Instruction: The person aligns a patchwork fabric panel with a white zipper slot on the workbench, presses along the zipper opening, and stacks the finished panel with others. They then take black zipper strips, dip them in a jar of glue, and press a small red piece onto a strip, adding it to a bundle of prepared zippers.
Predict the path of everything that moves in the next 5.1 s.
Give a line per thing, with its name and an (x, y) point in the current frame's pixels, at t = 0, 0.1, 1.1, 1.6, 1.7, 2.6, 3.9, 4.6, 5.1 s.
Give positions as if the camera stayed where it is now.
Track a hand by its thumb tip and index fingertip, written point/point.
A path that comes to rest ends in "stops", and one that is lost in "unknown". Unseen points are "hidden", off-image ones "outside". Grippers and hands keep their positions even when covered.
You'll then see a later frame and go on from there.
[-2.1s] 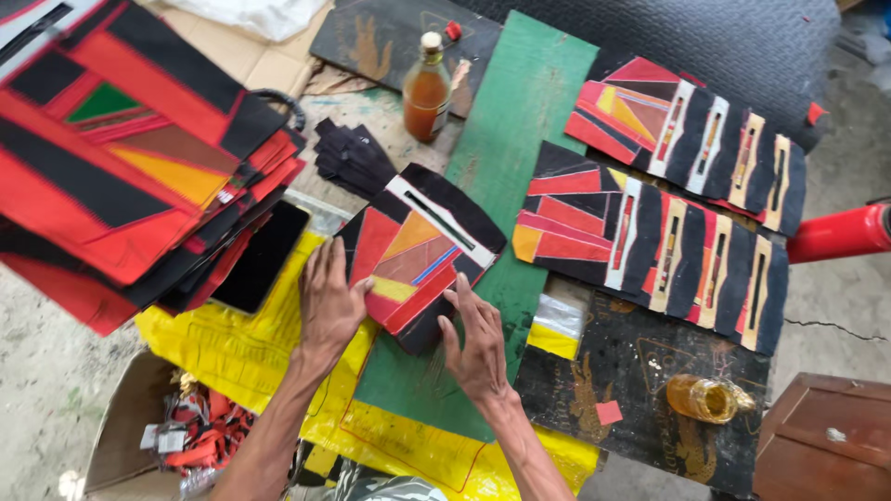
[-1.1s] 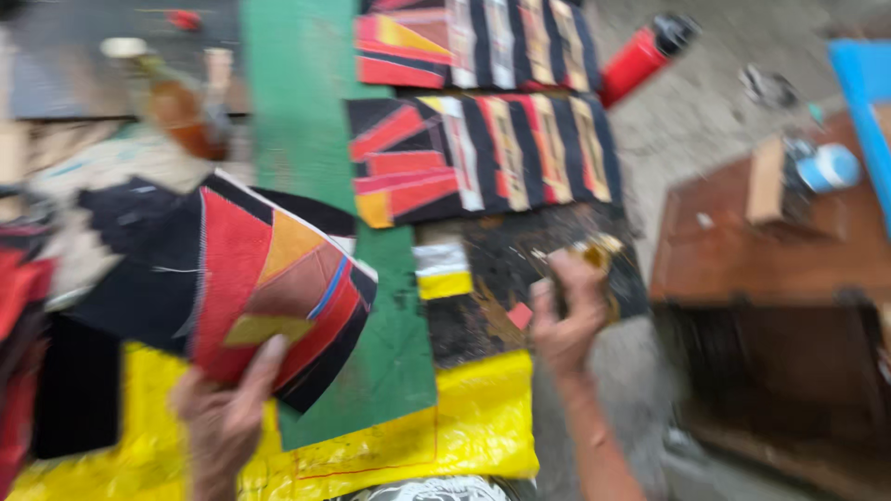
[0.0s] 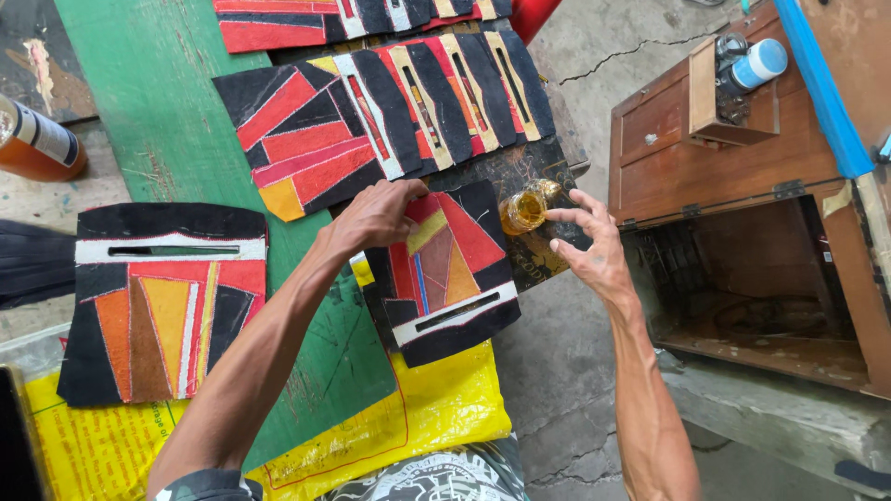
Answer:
right hand: (553, 246)/(551, 213) (549, 249)/(545, 214) (479, 364)/(489, 293) (455, 387)/(435, 315) (447, 387)/(423, 318) (456, 366)/(429, 312) (444, 382)/(400, 329) (444, 385)/(401, 331) (439, 388)/(406, 334)

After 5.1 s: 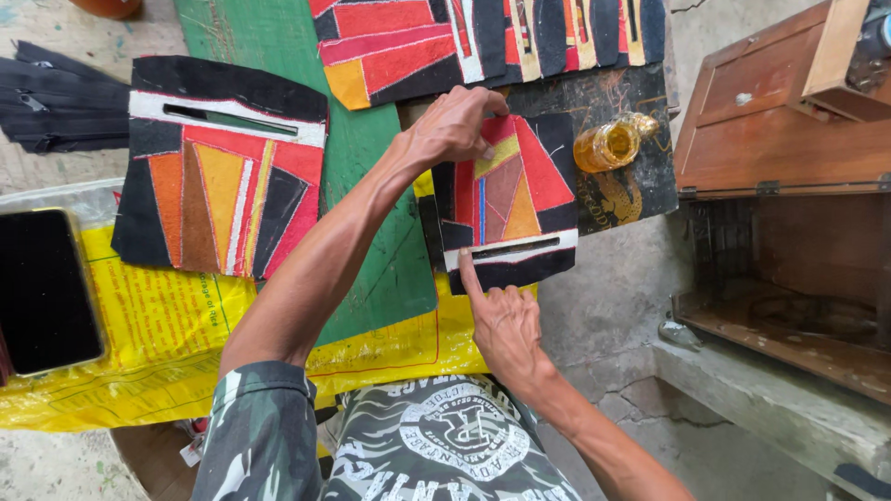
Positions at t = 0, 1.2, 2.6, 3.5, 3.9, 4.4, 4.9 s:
patchwork panel with blue stripe and white zipper slot: (505, 202) (499, 187) (529, 265) (524, 261) stops
left hand: (487, 156)/(500, 109) (478, 159)/(473, 105) (482, 320)/(477, 281) stops
right hand: (490, 314)/(468, 258) (643, 189)/(646, 153) (602, 261)/(624, 214) (522, 289)/(531, 218) (506, 281)/(519, 213) (492, 280)/(490, 213) (496, 295)/(488, 221)

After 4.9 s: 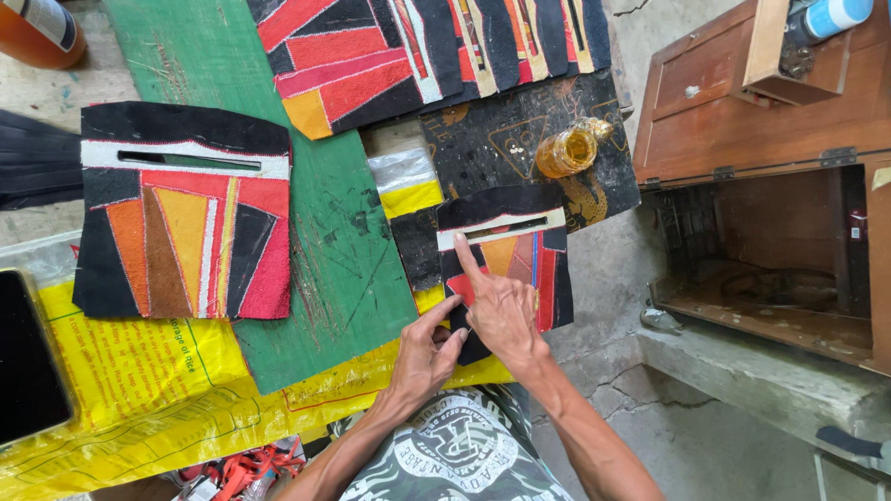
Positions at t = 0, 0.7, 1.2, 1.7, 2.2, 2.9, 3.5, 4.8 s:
patchwork panel with blue stripe and white zipper slot: (504, 264) (499, 270) (502, 272) (500, 273) (500, 272) (509, 262) (510, 256) outside
left hand: (462, 333)/(458, 296) (462, 332)/(459, 298) (462, 333)/(460, 298) (462, 334)/(458, 298) (460, 334)/(458, 298) (462, 333)/(458, 296) (463, 321)/(458, 285) outside
right hand: (480, 306)/(464, 235) (521, 276)/(509, 232) (562, 267)/(553, 216) (544, 267)/(523, 222) (551, 256)/(529, 220) (480, 293)/(457, 246) (482, 264)/(463, 230) (520, 197)/(539, 168)

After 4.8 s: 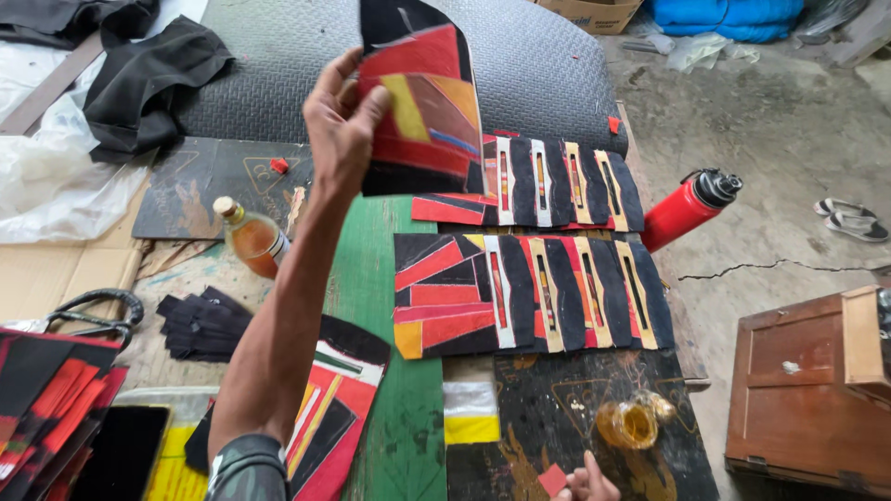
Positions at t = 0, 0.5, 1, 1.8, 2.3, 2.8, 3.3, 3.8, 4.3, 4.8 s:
patchwork panel with blue stripe and white zipper slot: (422, 109) (430, 174) (420, 186) (420, 186) (420, 186) (420, 186) (420, 186) (420, 186) hidden hidden
patchwork panel with orange, brown and yellow wedges: (317, 411) (317, 411) (317, 411) (231, 434) outside (510, 484) outside (503, 489) outside outside
left hand: (380, 99)/(359, 58) (386, 160)/(378, 145) (375, 179)/(353, 151) (204, 458)/(159, 418) outside/(204, 495) (484, 423)/(508, 388) outside (501, 422)/(520, 382) (507, 438)/(522, 400) (507, 439)/(521, 393)

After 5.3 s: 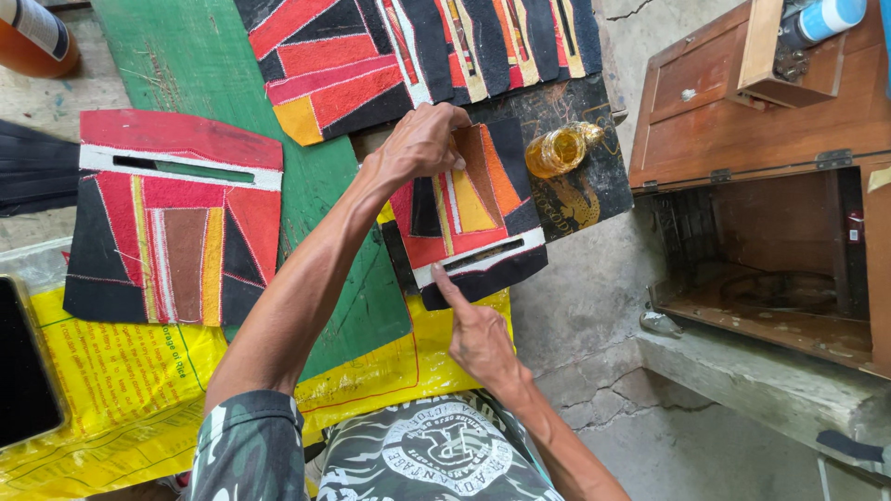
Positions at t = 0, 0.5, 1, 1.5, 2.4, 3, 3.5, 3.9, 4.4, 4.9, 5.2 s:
patchwork panel with orange, brown and yellow wedges: (466, 216) (470, 211) (471, 210) (471, 209) (471, 209) (471, 211) (470, 212) (443, 208) (414, 219) (478, 260) (484, 266)
left hand: (457, 165)/(463, 119) (458, 164)/(462, 117) (462, 164)/(466, 119) (461, 165)/(467, 120) (460, 163)/(465, 118) (457, 165)/(464, 123) (457, 165)/(463, 122) (424, 195)/(424, 158) (370, 261)/(353, 243) (450, 315)/(433, 268) (445, 310)/(440, 273)
right hand: (466, 319)/(442, 261) (524, 295)/(522, 231) (473, 322)/(439, 268) (476, 325)/(444, 270) (473, 325)/(441, 268) (504, 307)/(484, 249) (478, 319)/(436, 276) (591, 188)/(582, 156) (560, 186)/(562, 158) (592, 190)/(591, 147) (588, 204)/(590, 150)

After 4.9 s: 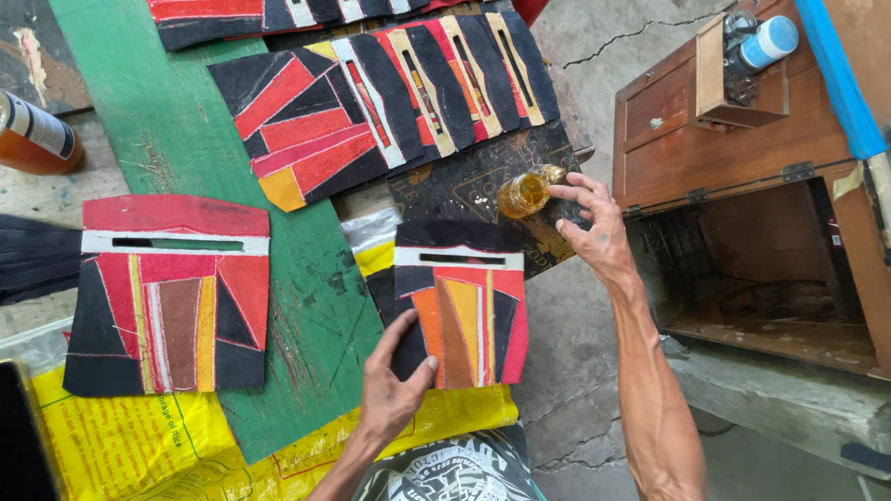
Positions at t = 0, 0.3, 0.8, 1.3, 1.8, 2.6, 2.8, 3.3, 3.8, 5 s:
patchwork panel with orange, brown and yellow wedges: (458, 303) (464, 309) (477, 321) stops
left hand: (435, 359)/(415, 314) (430, 354)/(424, 319) (437, 367)/(417, 319) (445, 378)/(433, 333) stops
right hand: (559, 228)/(552, 188) (556, 241)/(550, 192) (552, 297)/(556, 253) (509, 335)/(522, 270) (487, 334)/(503, 271) (451, 355)/(447, 282) (475, 335)/(474, 269) (455, 352)/(437, 282) (541, 322)/(528, 276) (558, 314)/(528, 274)

